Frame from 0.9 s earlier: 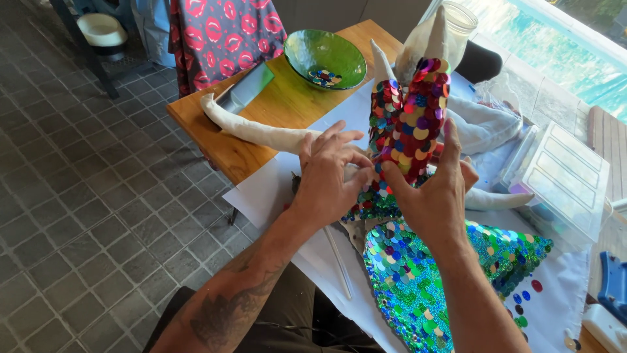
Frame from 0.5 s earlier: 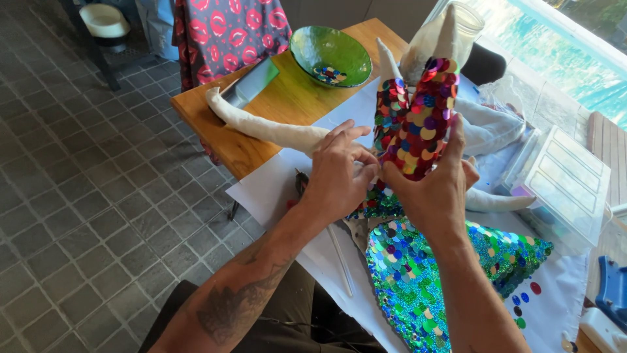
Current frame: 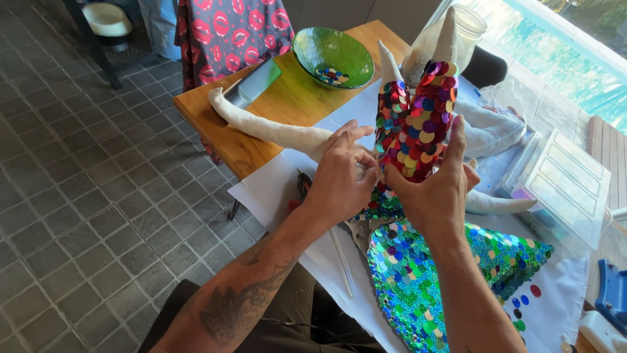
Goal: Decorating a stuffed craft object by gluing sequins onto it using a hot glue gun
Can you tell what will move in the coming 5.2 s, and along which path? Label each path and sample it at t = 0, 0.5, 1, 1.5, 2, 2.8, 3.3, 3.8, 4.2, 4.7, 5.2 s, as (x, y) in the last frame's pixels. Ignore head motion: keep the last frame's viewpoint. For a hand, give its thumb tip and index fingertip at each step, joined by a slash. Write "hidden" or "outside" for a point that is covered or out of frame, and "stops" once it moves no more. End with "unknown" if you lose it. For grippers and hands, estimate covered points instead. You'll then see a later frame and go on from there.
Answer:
left hand: (372, 165)/(372, 176) (370, 172)/(370, 145) (391, 170)/(364, 133) (370, 150)/(356, 127) (394, 156)/(372, 122) (377, 153)/(371, 123) (373, 152)/(367, 121) (355, 153)/(343, 123) (316, 188)/(306, 165) (315, 173)/(296, 144) (325, 168)/(334, 117)
right hand: (391, 164)/(459, 118) (397, 167)/(467, 119) (399, 160)/(474, 116) (505, 163)/(543, 139) (459, 195)/(460, 180) (448, 192)/(440, 173) (460, 200)/(448, 174) (484, 213)/(502, 203) (483, 279)/(486, 276) (535, 304)/(542, 285) (472, 218)/(487, 182)

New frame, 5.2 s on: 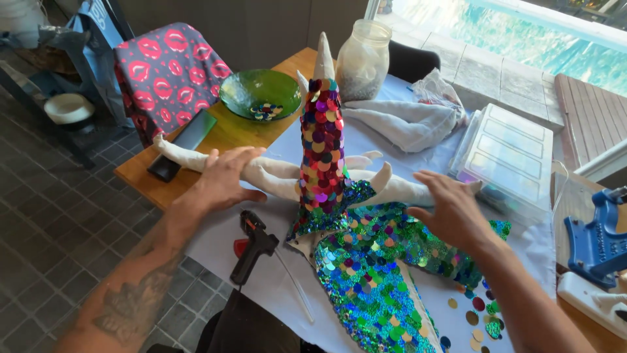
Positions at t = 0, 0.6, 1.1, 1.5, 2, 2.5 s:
sequined stuffed headpiece with white horns: (323, 202) (357, 195) (403, 201) (403, 204) stops
left hand: (265, 198)/(264, 149) (301, 191)/(300, 156) (340, 194)/(338, 162) (341, 199)/(340, 164) (328, 188)/(318, 145) (304, 240)/(309, 236)
right hand: (410, 211)/(414, 173) (425, 206)/(424, 173) (466, 216)/(469, 196) (462, 218)/(469, 198) (469, 229)/(487, 188) (593, 324)/(609, 306)

